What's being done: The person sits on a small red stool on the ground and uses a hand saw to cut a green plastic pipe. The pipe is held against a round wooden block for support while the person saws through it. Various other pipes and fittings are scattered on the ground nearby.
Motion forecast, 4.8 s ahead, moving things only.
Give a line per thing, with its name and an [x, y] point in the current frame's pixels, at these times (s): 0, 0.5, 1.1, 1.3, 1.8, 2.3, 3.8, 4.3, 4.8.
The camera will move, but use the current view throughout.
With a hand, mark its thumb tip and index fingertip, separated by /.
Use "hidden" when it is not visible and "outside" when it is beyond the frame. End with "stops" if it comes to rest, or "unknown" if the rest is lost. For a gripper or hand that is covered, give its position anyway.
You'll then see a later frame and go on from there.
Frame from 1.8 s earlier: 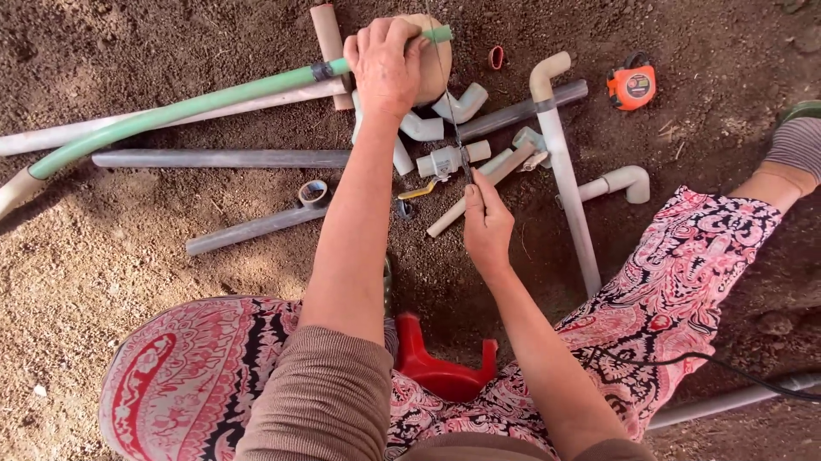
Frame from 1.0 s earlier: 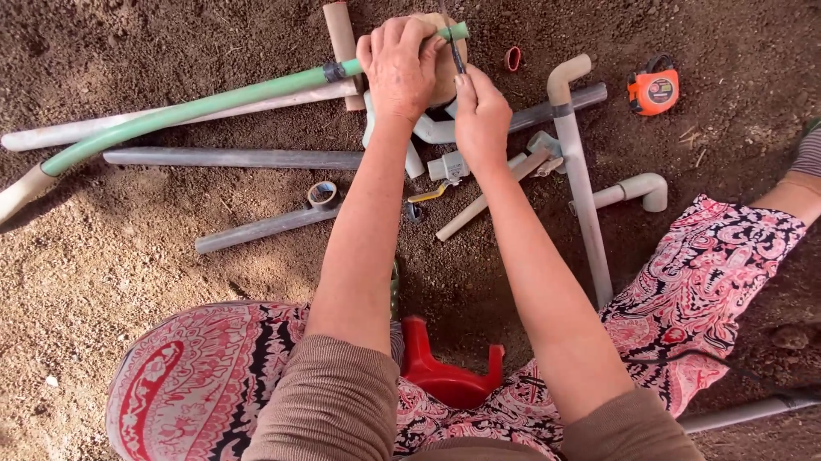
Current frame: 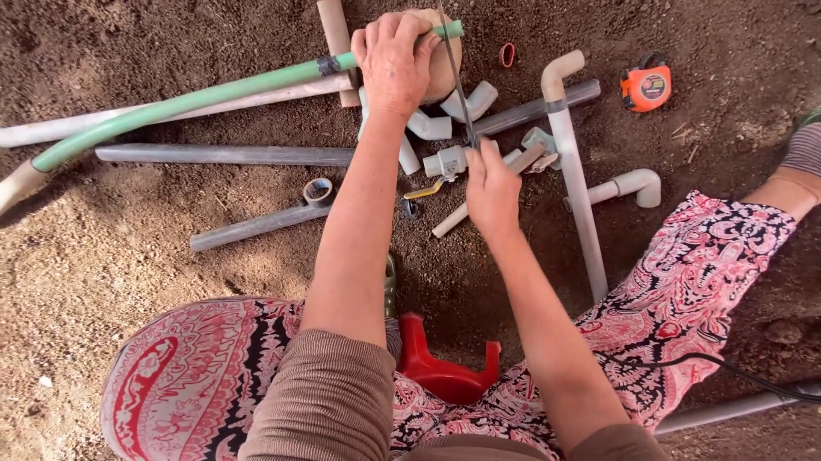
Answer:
hacksaw blade: [457, 77] [454, 72] [460, 104] [463, 108] [453, 52] [460, 91] [453, 59] [459, 90] [462, 97]
right hand: [473, 153]/[467, 147] [462, 143]/[459, 139] [476, 201]/[480, 182] [480, 198]/[475, 184] [456, 85]/[451, 83] [472, 171]/[482, 154] [461, 108]/[459, 105] [468, 163]/[464, 148] [477, 181]/[475, 170]

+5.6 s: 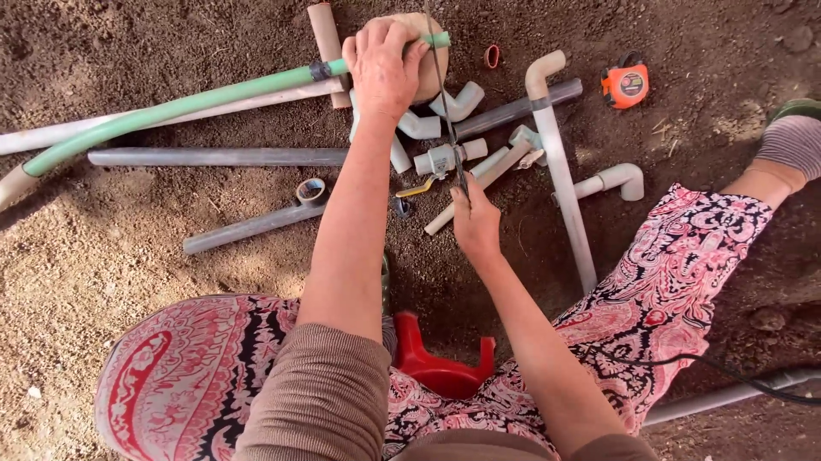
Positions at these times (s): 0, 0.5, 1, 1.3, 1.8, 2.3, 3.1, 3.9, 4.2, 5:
hacksaw blade: [445, 105] [437, 58] [444, 90] [445, 92] [435, 54] [449, 105] [440, 73] [436, 54] [437, 55] [446, 91]
right hand: [456, 193]/[463, 174] [455, 99]/[448, 87] [464, 163]/[456, 153] [474, 178]/[468, 165] [444, 88]/[440, 77] [471, 186]/[467, 174] [448, 131]/[443, 132] [443, 87]/[439, 90] [445, 103]/[440, 99] [463, 168]/[458, 165]

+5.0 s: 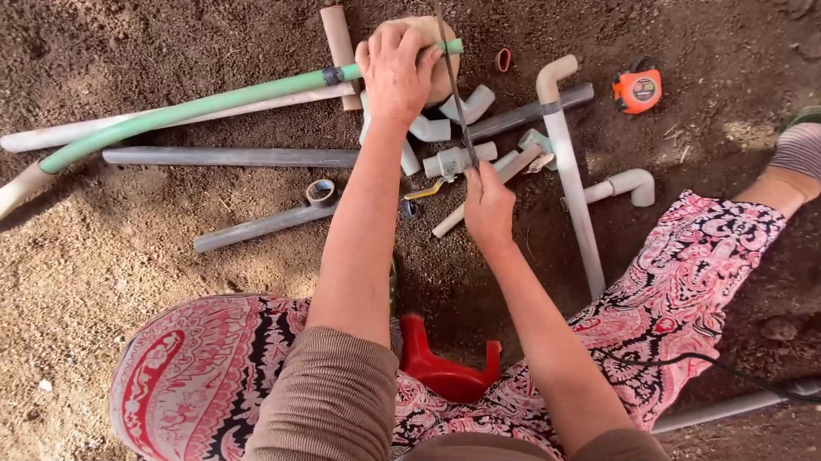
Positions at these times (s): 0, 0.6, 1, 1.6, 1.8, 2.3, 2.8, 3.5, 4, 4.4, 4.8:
hacksaw blade: [457, 95] [451, 84] [462, 109] [450, 56] [455, 92] [448, 71] [449, 64] [446, 58] [455, 97] [455, 92] [445, 51]
right hand: [472, 172]/[468, 168] [460, 157]/[457, 146] [487, 191]/[478, 176] [461, 91]/[455, 94] [473, 161]/[465, 171] [466, 128]/[456, 136] [462, 118]/[459, 136] [460, 91]/[459, 110] [473, 167]/[470, 183] [477, 168]/[468, 176] [456, 88]/[454, 107]

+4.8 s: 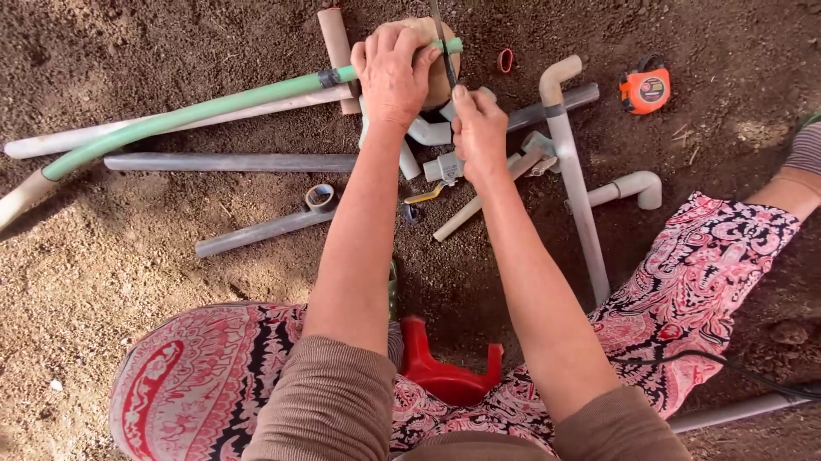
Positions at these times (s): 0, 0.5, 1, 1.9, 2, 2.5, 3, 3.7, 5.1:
hacksaw blade: [445, 51] [456, 106] [444, 51] [442, 47] [443, 48] [457, 109] [455, 103] [450, 61] [456, 98]
right hand: [457, 89]/[454, 108] [480, 186]/[473, 190] [454, 82]/[453, 105] [452, 72]/[450, 91] [452, 75]/[451, 97] [477, 189]/[470, 195] [478, 185]/[470, 191] [462, 110]/[452, 121] [472, 190]/[475, 169]

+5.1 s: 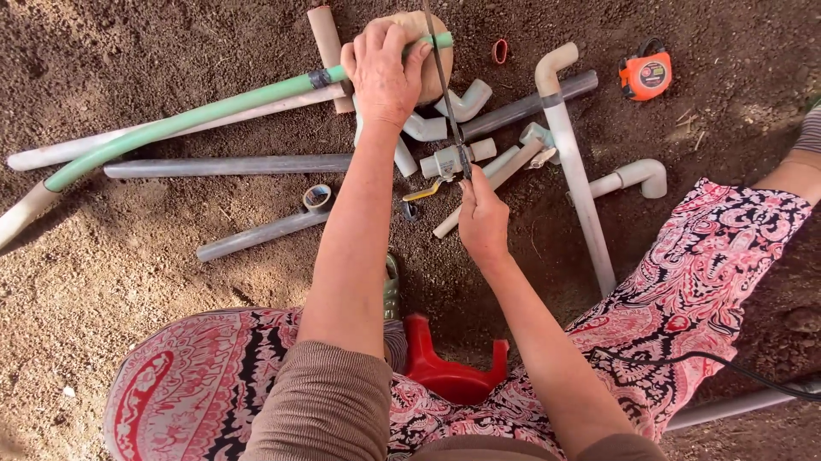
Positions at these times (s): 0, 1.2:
right hand: [467, 188]/[469, 167] [460, 160]/[454, 150]

